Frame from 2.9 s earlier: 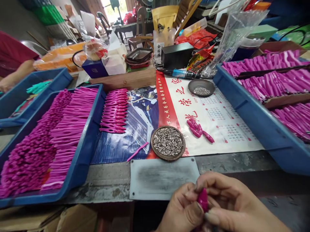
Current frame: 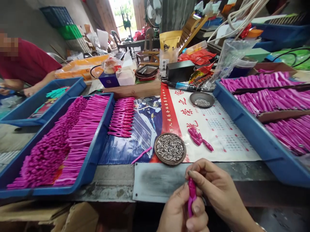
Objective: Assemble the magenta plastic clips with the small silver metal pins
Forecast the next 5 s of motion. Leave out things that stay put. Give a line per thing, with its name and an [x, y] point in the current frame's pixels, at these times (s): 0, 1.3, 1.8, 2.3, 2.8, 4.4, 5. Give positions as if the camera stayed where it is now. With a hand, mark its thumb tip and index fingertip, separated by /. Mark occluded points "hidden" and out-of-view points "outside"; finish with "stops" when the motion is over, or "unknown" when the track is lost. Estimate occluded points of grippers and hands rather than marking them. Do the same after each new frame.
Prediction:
magenta plastic clip body: [192, 197] [205, 197] [203, 201] [207, 207] [181, 199] [185, 200] [188, 200]
left hand: [189, 183]/[198, 194] [201, 187]/[203, 197] [201, 196]/[202, 202] [205, 213]/[208, 210] [177, 188]/[187, 196] [178, 192]/[192, 196] [183, 188]/[193, 217]
right hand: [188, 169]/[192, 176] [213, 187]/[217, 201] [207, 198]/[208, 204] [204, 214]/[198, 205] [179, 158]/[175, 159] [183, 161]/[189, 166] [191, 195]/[202, 200]

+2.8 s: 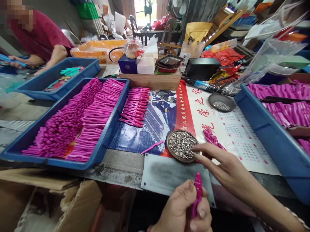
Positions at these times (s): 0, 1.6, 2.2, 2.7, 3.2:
magenta plastic clip body: [197, 195] [200, 197] [204, 198] [202, 197] [201, 193]
left hand: [195, 184]/[203, 193] [194, 188]/[209, 195] [202, 185]/[208, 215] [195, 184]/[205, 198] [196, 182]/[207, 193]
right hand: [196, 155]/[190, 155] [205, 159]/[209, 165] [211, 193]/[220, 200] [215, 195]/[224, 200] [216, 190]/[221, 194]

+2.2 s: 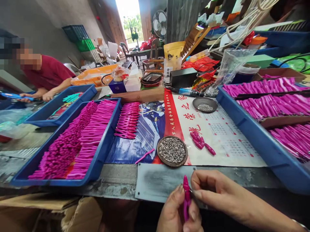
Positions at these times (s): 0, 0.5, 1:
left hand: [182, 186]/[192, 215] [180, 187]/[190, 199] [180, 184]/[192, 194]
right hand: [190, 192]/[201, 199] [191, 193]/[204, 198] [192, 188]/[201, 192]

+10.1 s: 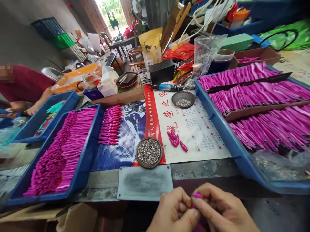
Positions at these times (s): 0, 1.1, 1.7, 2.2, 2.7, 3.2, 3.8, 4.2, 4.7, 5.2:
magenta plastic clip body: [197, 208] [168, 222] [168, 219] [159, 209] [160, 214] [167, 223] [171, 220] [173, 225] [175, 228] outside
small magenta clip head: [184, 146] [184, 146] [184, 146] [184, 146] [185, 156] [174, 197] [176, 198] [175, 203] [178, 205] [177, 211]
left hand: [206, 208]/[190, 211] [166, 197]/[167, 203] [162, 182]/[174, 193] [155, 192]/[169, 200] [155, 193]/[167, 208] [166, 200]/[176, 216] [168, 198]/[178, 215] [171, 207]/[180, 223] [172, 208]/[183, 224] [170, 211]/[183, 228]
right hand: [191, 196]/[193, 205] [158, 189]/[169, 196] [160, 187]/[172, 196] [176, 157]/[178, 155] [179, 162]/[183, 156] [171, 184]/[177, 190] [174, 185]/[175, 191] [175, 192]/[172, 194] [180, 192]/[177, 201] [178, 193]/[174, 204]

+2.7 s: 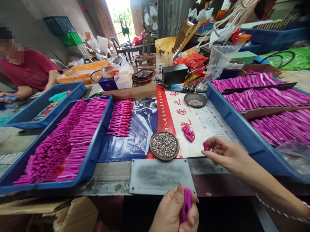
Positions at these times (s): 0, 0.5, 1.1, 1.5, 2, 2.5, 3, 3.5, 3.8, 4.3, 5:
magenta plastic clip body: [186, 204] [197, 213] [197, 212] [203, 216] [204, 221] [207, 227] [210, 230] [208, 229] outside [199, 222] [183, 197]
small magenta clip head: [206, 147] [202, 186] [205, 187] [206, 191] [207, 194] [208, 201] [211, 204] [209, 202] [208, 213] [200, 202] [183, 181]
left hand: [179, 182]/[195, 198] [192, 190]/[204, 207] [191, 190]/[205, 207] [199, 197]/[211, 214] [198, 199]/[214, 216] [199, 200]/[214, 220] [203, 206]/[218, 227] [201, 202]/[218, 223] [199, 205]/[217, 229] [193, 195]/[206, 208] [176, 180]/[189, 187]
right hand: [200, 152]/[203, 148] [199, 171]/[202, 180] [203, 172]/[201, 181] [205, 178]/[199, 183] [209, 180]/[205, 190] [206, 181]/[202, 194] [209, 183]/[206, 199] [206, 182]/[204, 197] [209, 195]/[205, 210] [196, 185]/[193, 193] [179, 164]/[181, 176]

